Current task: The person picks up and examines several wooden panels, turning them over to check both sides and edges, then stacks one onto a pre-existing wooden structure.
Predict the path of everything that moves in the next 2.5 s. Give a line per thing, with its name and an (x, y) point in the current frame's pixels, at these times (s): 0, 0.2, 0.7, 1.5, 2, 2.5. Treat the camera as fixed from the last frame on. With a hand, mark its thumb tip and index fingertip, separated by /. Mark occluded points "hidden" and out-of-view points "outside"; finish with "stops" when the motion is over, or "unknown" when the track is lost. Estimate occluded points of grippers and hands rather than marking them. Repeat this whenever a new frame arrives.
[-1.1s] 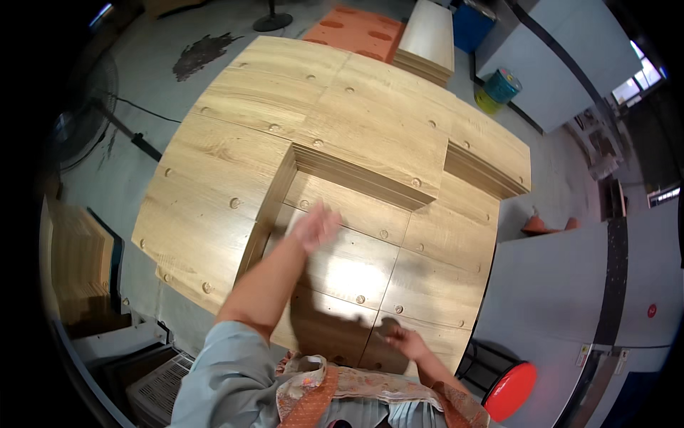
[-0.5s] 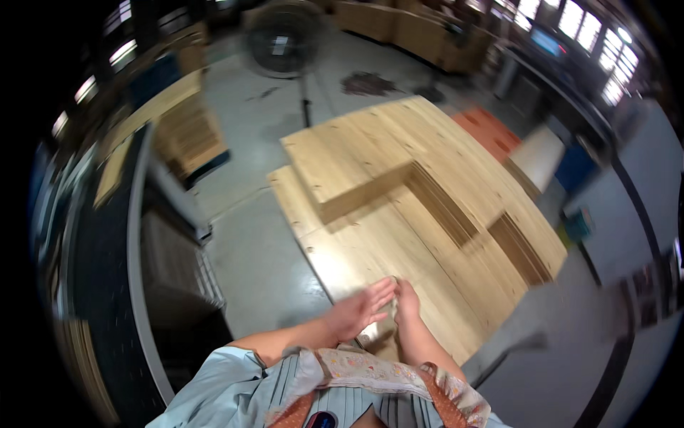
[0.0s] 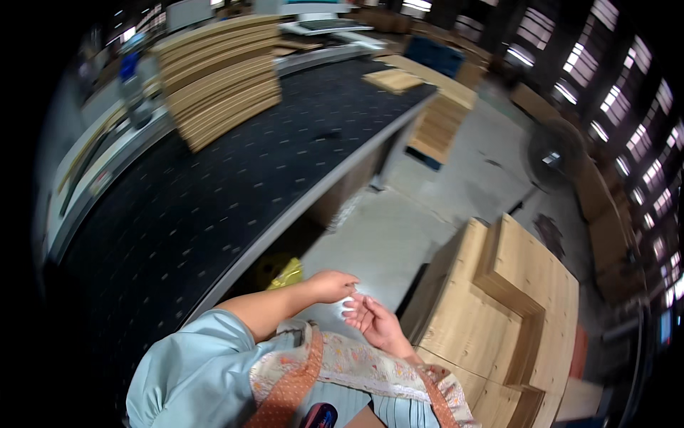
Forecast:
left hand: (355, 291)/(357, 285) (277, 320)/(287, 298) (136, 382)/(116, 369) (133, 388)/(119, 381) (210, 420)/(204, 426) (196, 411)/(198, 414)
right hand: (369, 298)/(353, 298) (309, 277)/(297, 276) (206, 260)/(198, 239) (195, 381)/(182, 389) (206, 261)/(198, 249) (204, 263)/(195, 256)

